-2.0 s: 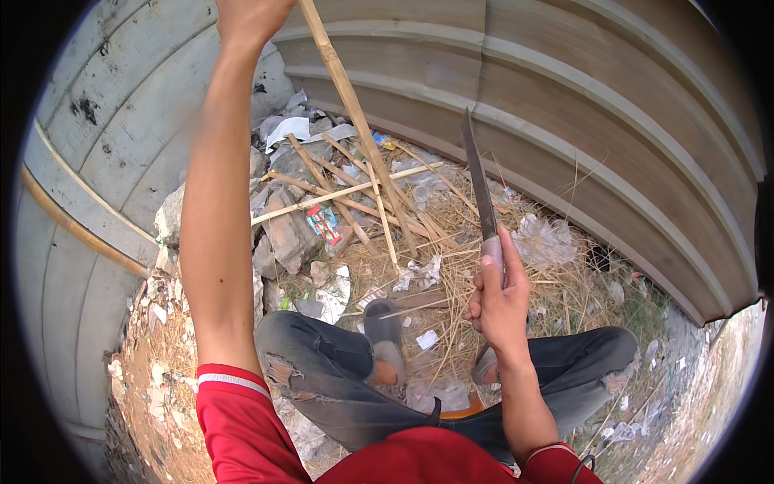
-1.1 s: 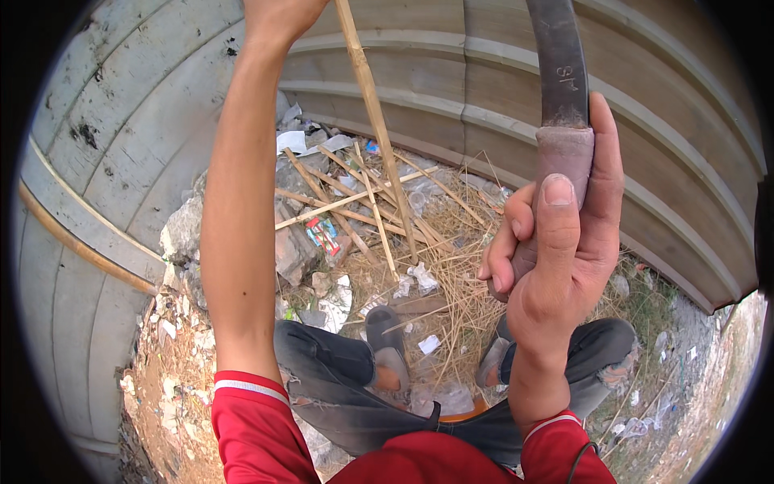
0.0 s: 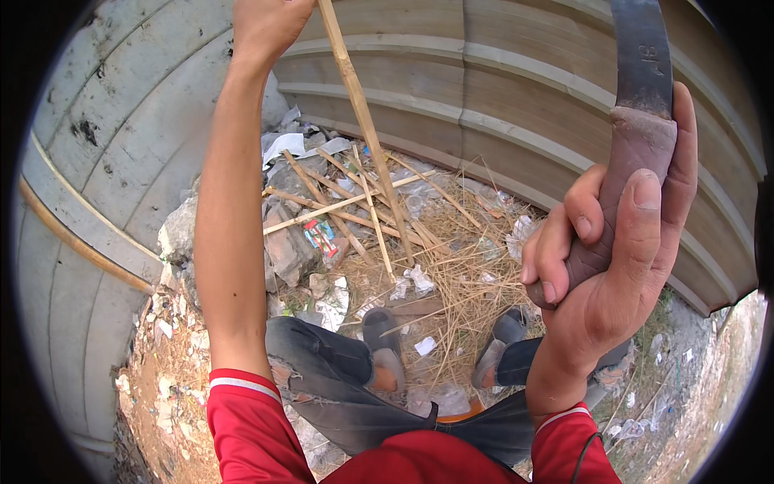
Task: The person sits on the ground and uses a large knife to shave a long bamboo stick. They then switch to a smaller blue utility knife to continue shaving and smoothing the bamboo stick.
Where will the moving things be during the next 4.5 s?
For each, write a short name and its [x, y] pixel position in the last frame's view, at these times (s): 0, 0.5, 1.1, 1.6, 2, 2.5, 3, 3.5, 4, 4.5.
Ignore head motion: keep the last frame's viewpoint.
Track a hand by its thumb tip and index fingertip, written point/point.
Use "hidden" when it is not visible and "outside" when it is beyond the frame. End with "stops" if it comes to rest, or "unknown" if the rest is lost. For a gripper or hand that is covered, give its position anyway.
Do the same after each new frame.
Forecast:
long flat bamboo stick: [366, 122] [352, 120] [354, 130] [343, 134] [349, 138] [351, 138] [336, 141] [337, 138] [344, 141] [349, 138]
large knife with brownish handle: [645, 79] [519, 152] [496, 139] [515, 159] [455, 196] [453, 199] [445, 226] [415, 246] [423, 278] [465, 218]
left hand: outside outside outside outside/[265, 1] outside/[268, 5] outside/[272, 6] outside/[258, 18] outside/[256, 11] outside/[263, 4] outside
right hand: [644, 177]/[640, 94] [523, 223]/[539, 163] [494, 232]/[524, 151] [520, 255]/[539, 173] [465, 264]/[478, 200] [468, 284]/[488, 200] [457, 285]/[464, 235] [426, 294]/[429, 259] [423, 302]/[431, 279] [443, 276]/[472, 238]

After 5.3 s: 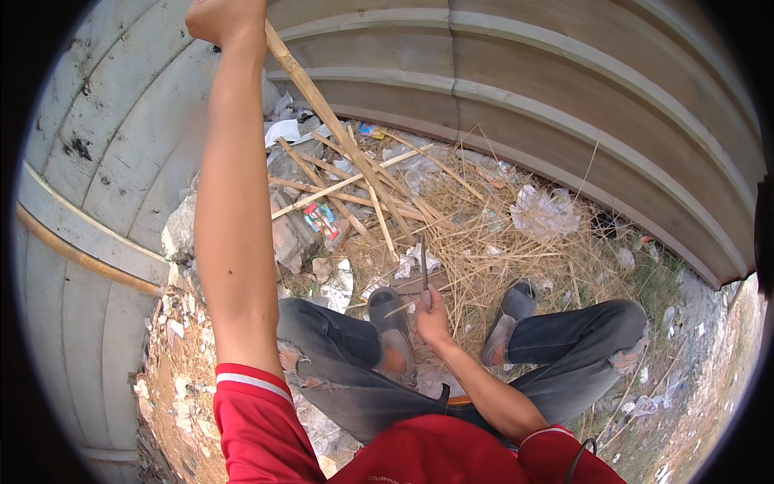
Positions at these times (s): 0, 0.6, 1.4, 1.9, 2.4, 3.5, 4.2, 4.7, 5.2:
long flat bamboo stick: [333, 126] [312, 136] [311, 126] [312, 120] [314, 122] [340, 113] [340, 116] [330, 116] [333, 128]
large knife with brownish handle: [424, 278] [431, 285] [426, 180] [443, 189] [435, 205] [447, 271] [429, 252] [430, 268] [411, 272]
left hand: outside outside/[202, 20] outside/[218, 10] outside/[226, 6] [166, 1]/[222, 15] outside outside outside outside/[243, 1]
right hand: [413, 304]/[424, 286] [428, 312]/[435, 295] [448, 242]/[452, 187] [475, 237]/[467, 192] [468, 246]/[458, 193] [447, 303]/[457, 282] [430, 297]/[437, 268] [426, 299]/[435, 273] [407, 301]/[421, 278]

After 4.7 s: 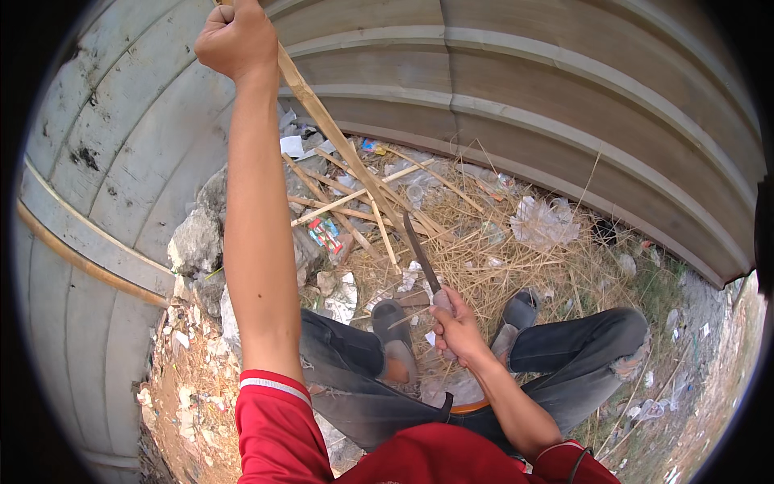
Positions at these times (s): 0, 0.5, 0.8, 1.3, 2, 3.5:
long flat bamboo stick: [334, 136] [336, 146] [349, 145] [343, 139] [332, 145] [323, 138]
large knife with brownish handle: [432, 278] [414, 283] [400, 225] [413, 267] [441, 280] [465, 174]
left hand: outside/[249, 25] [245, 0]/[251, 28] outside/[252, 20] outside/[248, 18] [233, 6]/[236, 36] outside/[249, 17]
right hand: [428, 307]/[436, 283] [410, 310]/[424, 289] [397, 271]/[409, 238] [406, 300]/[419, 277] [435, 303]/[445, 285] [500, 227]/[487, 180]

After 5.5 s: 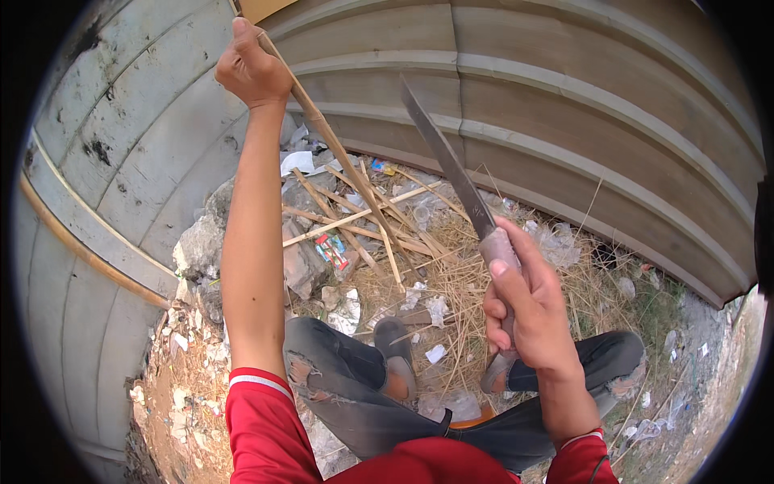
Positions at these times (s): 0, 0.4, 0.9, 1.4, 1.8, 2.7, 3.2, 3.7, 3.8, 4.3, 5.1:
long flat bamboo stick: [335, 146] [321, 152] [313, 148] [298, 148] [293, 165] [286, 249] [373, 258] [440, 360] [441, 370] [453, 366] [394, 237]
large knife with brownish handle: [480, 215] [420, 239] [442, 278] [430, 302] [479, 242] [605, 372] [578, 400] [567, 408] [568, 409] [572, 403] [572, 403]
small blue utility knife: hidden hidden hidden hidden hidden [547, 420] [547, 420] hidden hidden hidden [441, 270]
left hand: [239, 20]/[275, 38] [242, 34]/[248, 62] [234, 47]/[240, 70] [217, 59]/[228, 79] [203, 72]/[222, 75] [212, 217]/[228, 217] [229, 328]/[247, 305] [365, 391]/[403, 361] [381, 396]/[427, 373] [397, 448]/[375, 420] [384, 391]/[391, 388]
right hand: [476, 274]/[470, 241] [469, 287]/[463, 231] [472, 308]/[462, 261] [436, 336]/[436, 305] [475, 296]/[489, 260] [591, 396]/[605, 387] [541, 407]/[554, 396] [529, 435]/[530, 425] [532, 433]/[532, 424] [533, 414]/[543, 412] [507, 247]/[496, 247]

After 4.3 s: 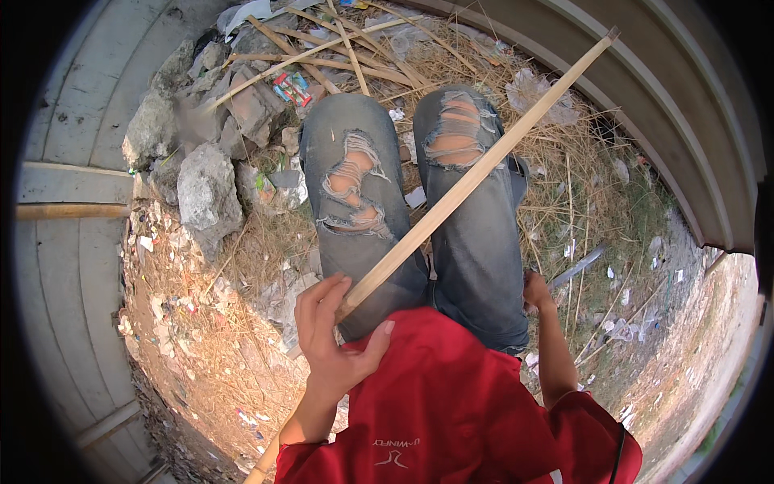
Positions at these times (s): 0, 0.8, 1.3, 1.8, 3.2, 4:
long flat bamboo stick: [452, 201] [373, 23] [377, 90] [408, 95] [466, 115] [380, 89]
small blue utility knife: hidden hidden [425, 21] [426, 122] [550, 27] [427, 18]
left hand: [382, 322]/[350, 284] [360, 238]/[369, 232] [372, 144]/[388, 147] [390, 141]/[415, 141] [355, 255]/[387, 254] [352, 115]/[371, 115]
right hand: [515, 281]/[524, 280] [563, 22]/[533, 31] [419, 74]/[434, 82] [422, 151]/[436, 160] [542, 39]/[551, 53] [408, 62]/[432, 73]

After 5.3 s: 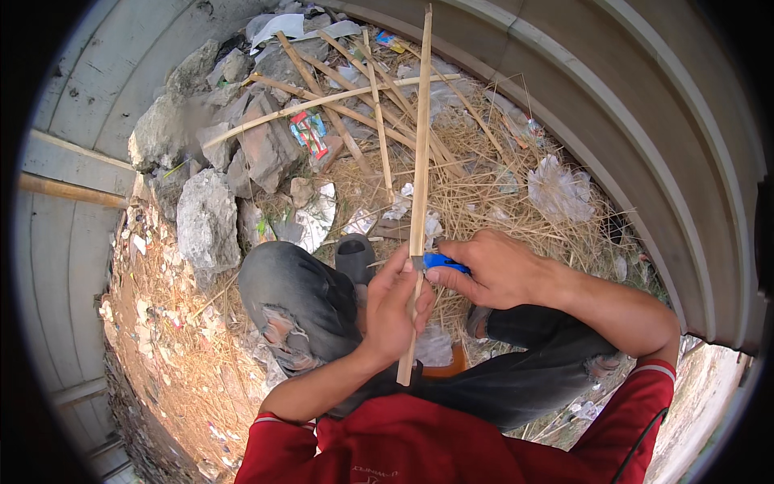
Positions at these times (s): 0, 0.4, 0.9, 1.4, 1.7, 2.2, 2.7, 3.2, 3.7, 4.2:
long flat bamboo stick: [421, 188] [436, 190] [418, 194] [435, 235] [500, 281] [392, 220] [433, 211] [431, 197] [432, 215] [491, 262]
small blue utility knife: [444, 263] [472, 165] [435, 245] [457, 221] [479, 209] [523, 185] [452, 273] [456, 218] [448, 234] hidden
left hand: [409, 262]/[424, 239] [412, 291]/[427, 264] [396, 297]/[411, 267] [405, 314]/[421, 296] [405, 393]/[429, 377] [389, 300]/[402, 279] [410, 274]/[430, 258] [408, 290]/[420, 266] [404, 304]/[419, 286] [412, 391]/[429, 364]
right hand: [436, 278]/[451, 269] [465, 174]/[485, 195] [427, 250]/[452, 251] [452, 219]/[471, 230] [571, 147]/[573, 170] [502, 194]/[522, 205] [444, 283]/[461, 282] [444, 229]/[465, 233] [440, 247]/[460, 240] [563, 128]/[567, 149]

